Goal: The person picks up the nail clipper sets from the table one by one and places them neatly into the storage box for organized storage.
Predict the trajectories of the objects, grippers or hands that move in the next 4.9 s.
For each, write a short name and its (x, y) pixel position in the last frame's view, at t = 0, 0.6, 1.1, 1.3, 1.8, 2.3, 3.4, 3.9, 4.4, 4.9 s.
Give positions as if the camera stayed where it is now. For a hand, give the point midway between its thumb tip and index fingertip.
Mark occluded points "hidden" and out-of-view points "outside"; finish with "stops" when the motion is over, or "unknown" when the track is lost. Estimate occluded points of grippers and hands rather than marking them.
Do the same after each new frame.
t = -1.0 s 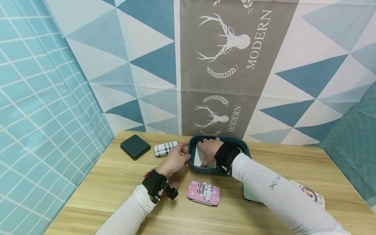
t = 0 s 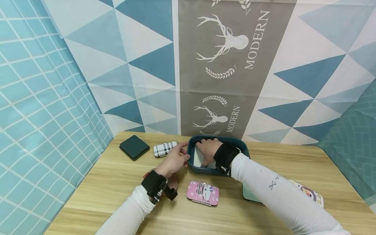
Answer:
right hand: (196, 157) (195, 157) (196, 156) (197, 154) (200, 151) (204, 149) (220, 148) (232, 150) (244, 152) (260, 157)

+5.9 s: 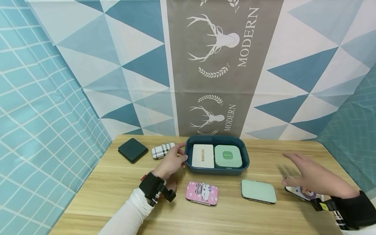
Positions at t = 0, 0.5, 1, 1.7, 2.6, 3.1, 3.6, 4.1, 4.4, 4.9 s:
white and purple cartoon nail clipper case: (304, 192) (304, 192) (304, 192) (304, 192) (302, 188) (300, 187) (300, 184) (299, 179) (299, 177) (297, 172)
right hand: (281, 168) (289, 180) (298, 185) (300, 192) (298, 192) (298, 191) (298, 189) (299, 186) (300, 183) (295, 176)

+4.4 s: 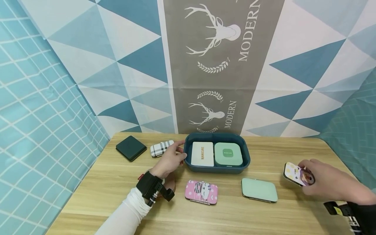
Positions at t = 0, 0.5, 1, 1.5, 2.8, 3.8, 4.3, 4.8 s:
white and purple cartoon nail clipper case: (302, 177) (300, 172) (296, 166) (288, 159) (270, 149) (255, 142) (245, 139) (236, 138)
right hand: (303, 182) (298, 175) (293, 169) (287, 162) (268, 152) (252, 144) (242, 141) (232, 140)

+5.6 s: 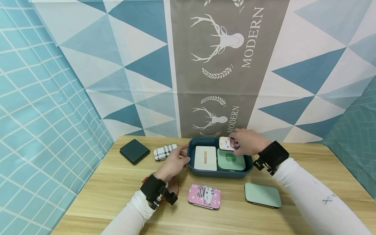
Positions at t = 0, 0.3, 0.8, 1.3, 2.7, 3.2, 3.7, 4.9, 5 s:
right hand: (229, 146) (228, 148) (227, 150) (227, 152) (227, 154) (225, 153) (225, 153) (228, 152) (229, 151)

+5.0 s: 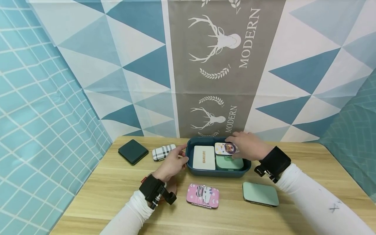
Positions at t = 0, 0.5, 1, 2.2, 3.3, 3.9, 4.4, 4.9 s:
right hand: (227, 151) (231, 152) (236, 156) (250, 169) (255, 192) stops

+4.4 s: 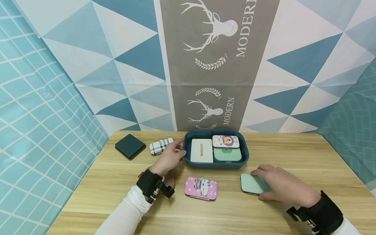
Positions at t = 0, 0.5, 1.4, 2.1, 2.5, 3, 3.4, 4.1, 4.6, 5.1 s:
mint green rectangular nail clipper case: (258, 185) (258, 185) (258, 185) (258, 185) (258, 185) (259, 184) (258, 183) (256, 176) (251, 169) (245, 162)
right hand: (253, 187) (253, 187) (253, 187) (253, 188) (253, 188) (254, 187) (254, 186) (253, 179) (247, 171) (241, 165)

